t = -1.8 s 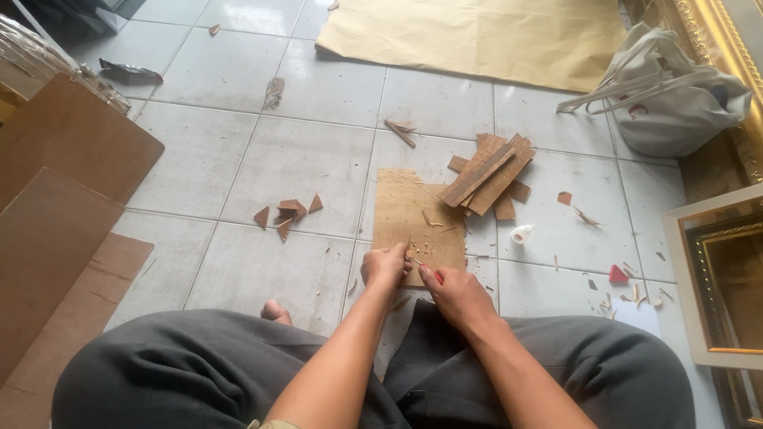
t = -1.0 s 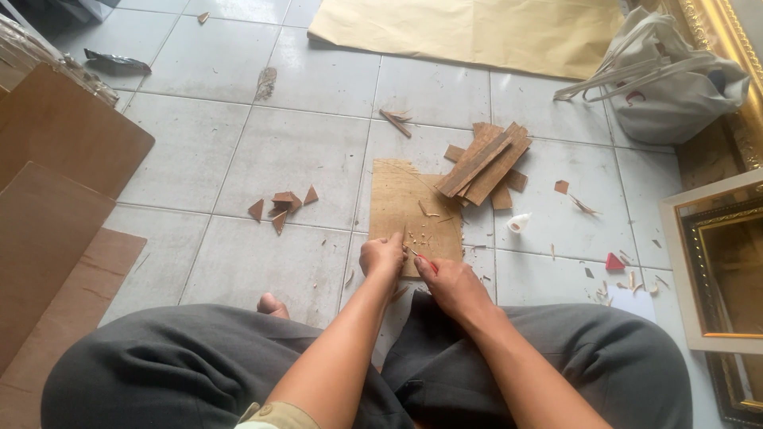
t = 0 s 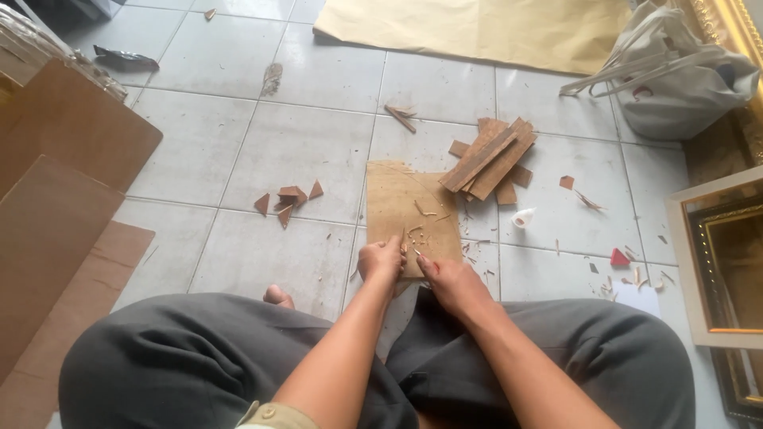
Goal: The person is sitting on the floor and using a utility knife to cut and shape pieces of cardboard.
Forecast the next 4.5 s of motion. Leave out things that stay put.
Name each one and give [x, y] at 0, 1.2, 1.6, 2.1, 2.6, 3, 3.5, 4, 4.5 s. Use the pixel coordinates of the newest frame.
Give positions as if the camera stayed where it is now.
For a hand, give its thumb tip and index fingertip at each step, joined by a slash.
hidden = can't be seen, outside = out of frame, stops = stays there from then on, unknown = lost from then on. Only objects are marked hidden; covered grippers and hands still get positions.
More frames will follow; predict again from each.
red utility knife: [422, 260] [446, 232] [450, 231] [422, 246] stops
small brown cardboard triangle: [403, 242] [413, 239] [425, 240] [404, 238] stops
left hand: [396, 245]/[402, 256] [411, 241]/[414, 250] [429, 240]/[429, 254] [399, 238]/[407, 247] stops
right hand: [421, 258]/[430, 285] [428, 235]/[436, 259] [428, 243]/[436, 246] [422, 250]/[425, 260] [423, 251]/[422, 261] [424, 253]/[424, 261] [420, 255]/[423, 266] stops

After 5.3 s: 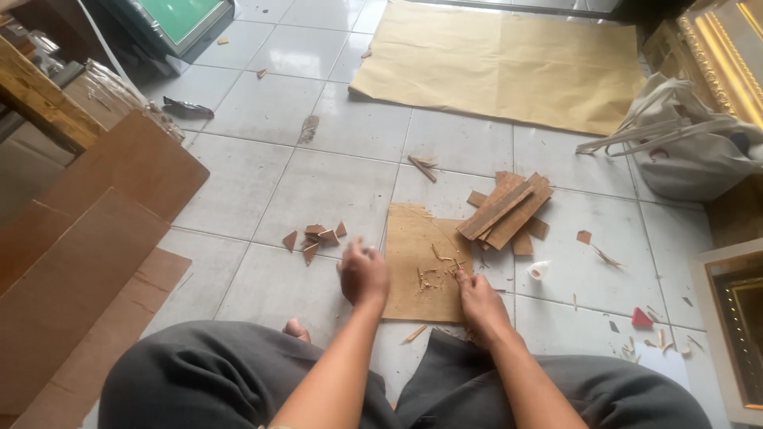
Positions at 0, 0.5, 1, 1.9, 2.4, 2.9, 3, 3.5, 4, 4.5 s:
red utility knife: [460, 269] [473, 272] [493, 263] [505, 272] [499, 276] [450, 274] [447, 272] [445, 279] [450, 300] [479, 276]
tan cutting board sheet: [426, 265] [426, 265] [441, 277] stops
long brown cardboard strip: [496, 210] [496, 210] [496, 210] [475, 216] [425, 279] [407, 280] [406, 277] [404, 285] [407, 288] [407, 291]
left hand: [372, 249]/[364, 240] [477, 344]/[470, 299] [441, 297]/[426, 279] [436, 218]/[440, 220] [412, 287]/[396, 257] [430, 282]/[422, 279] [429, 281]/[421, 280] [427, 284]/[420, 283] [426, 289]/[419, 289] [427, 297]/[428, 269]
right hand: [461, 272]/[465, 285] [481, 268]/[466, 291] [475, 270]/[488, 265] [496, 262]/[495, 267] [495, 264]/[486, 273] [441, 278]/[452, 294] [441, 276]/[453, 292] [439, 283]/[450, 303] [443, 302]/[455, 320] [458, 282]/[464, 280]

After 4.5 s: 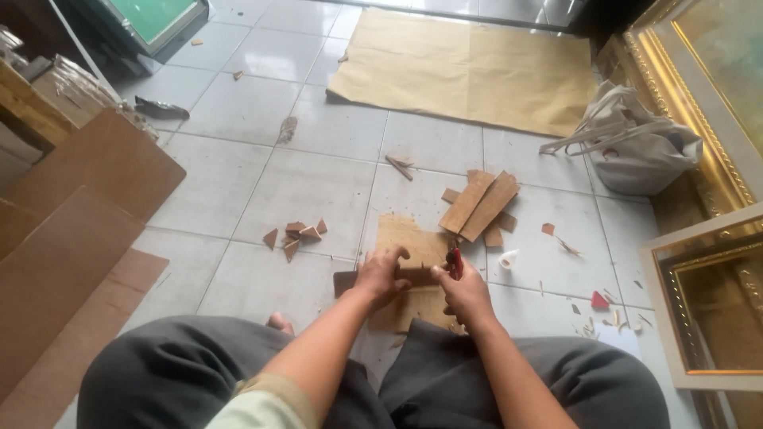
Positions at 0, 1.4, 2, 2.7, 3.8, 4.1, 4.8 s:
long brown cardboard strip: [387, 280] [390, 273] [396, 264] [390, 274] [395, 264] [399, 260] [356, 238]
left hand: [407, 286]/[407, 260] [409, 262]/[410, 265] [418, 256]/[420, 256] [418, 265]/[413, 267] [428, 273]/[424, 250] [430, 255]/[428, 256] [347, 195]/[355, 196]
right hand: [435, 268]/[441, 268] [425, 273]/[433, 266] [434, 261]/[445, 264] [431, 264]/[437, 259] [440, 251]/[442, 260] [441, 252]/[443, 262] [448, 243]/[448, 246]

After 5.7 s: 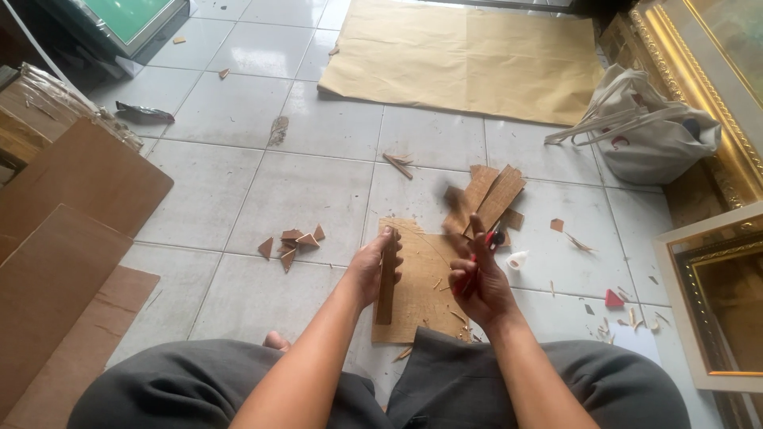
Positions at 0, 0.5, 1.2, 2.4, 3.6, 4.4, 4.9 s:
red utility knife: [477, 256] [458, 259] [425, 271] [441, 270] [479, 253] [419, 272] [421, 282]
long brown cardboard strip: [386, 278] [393, 291] [390, 280] [395, 274] [405, 268] [398, 272] [395, 276]
ragged brown cardboard offcut: [451, 197] [383, 52] stops
left hand: [390, 227]/[398, 236] [429, 257]/[418, 258] [399, 284]/[403, 277] [399, 279]/[398, 272] [414, 277]/[404, 260] [403, 285]/[399, 270] [402, 284]/[395, 275]
right hand: [479, 235]/[477, 220] [435, 260]/[442, 259] [417, 276]/[428, 289] [438, 277]/[434, 298] [461, 252]/[474, 247] [412, 277]/[422, 290] [416, 286]/[424, 303]

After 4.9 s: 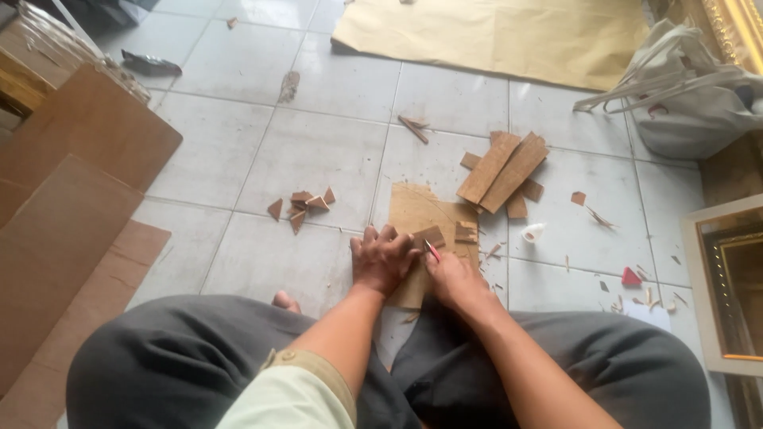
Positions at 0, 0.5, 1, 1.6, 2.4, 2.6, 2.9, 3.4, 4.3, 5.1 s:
red utility knife: [434, 251] [445, 252] [465, 240] [484, 225] [454, 234] [433, 242] [426, 240] [425, 249] [465, 233] [489, 218]
long brown cardboard strip: [408, 244] [405, 239] [412, 256] [409, 236] [417, 240] [413, 237] [412, 239] [409, 240] [423, 249] [403, 235]
small brown cardboard square: hidden hidden [440, 256] [459, 234] [468, 232] stops
small brown cardboard square: hidden hidden hidden hidden hidden hidden hidden hidden [445, 256] [461, 231]
left hand: [414, 253]/[407, 243] [408, 250]/[402, 241] [422, 250]/[427, 244] [414, 231]/[416, 228] [412, 256]/[408, 232] [412, 254]/[407, 246] [411, 251]/[407, 247] [407, 251]/[399, 247] [433, 238]/[431, 238] [404, 242]/[408, 233]
right hand: [429, 256]/[436, 273] [446, 255]/[441, 275] [445, 253]/[443, 239] [457, 237]/[467, 232] [447, 240]/[448, 241] [428, 253]/[435, 259] [425, 253]/[433, 257] [427, 263]/[433, 272] [442, 246]/[446, 251] [472, 223]/[483, 216]

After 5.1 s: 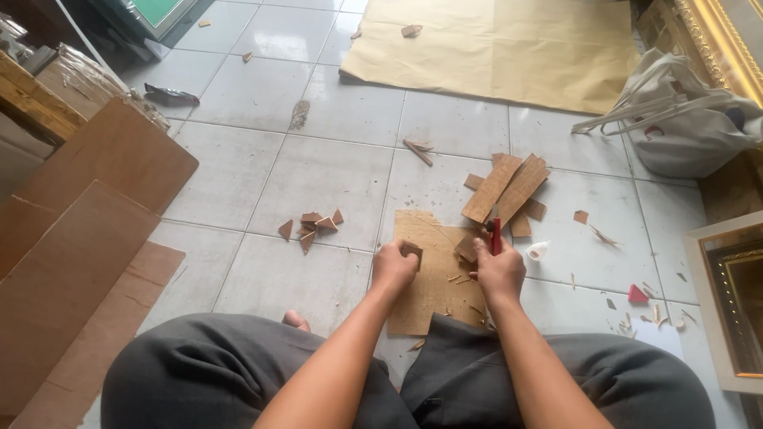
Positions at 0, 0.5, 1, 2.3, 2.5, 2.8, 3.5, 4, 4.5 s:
red utility knife: [495, 236] [452, 247] [433, 257] [452, 279] [465, 247] [449, 248] [435, 254] [435, 253] [444, 270]
long brown cardboard strip: [411, 253] [423, 260] [421, 260] [422, 261] [418, 250] [426, 246] [424, 254] [423, 254] [433, 257]
left hand: [412, 259]/[416, 250] [415, 272]/[417, 259] [412, 265]/[414, 267] [413, 264]/[413, 262] [420, 251]/[423, 242] [412, 252]/[418, 235] [416, 258]/[419, 259] stops
right hand: [478, 240]/[488, 234] [451, 250]/[448, 266] [431, 264]/[443, 272] [453, 286]/[453, 304] [462, 252]/[454, 272] [447, 253]/[447, 270] [436, 261]/[443, 272] [435, 260]/[444, 273] [444, 278]/[454, 296]

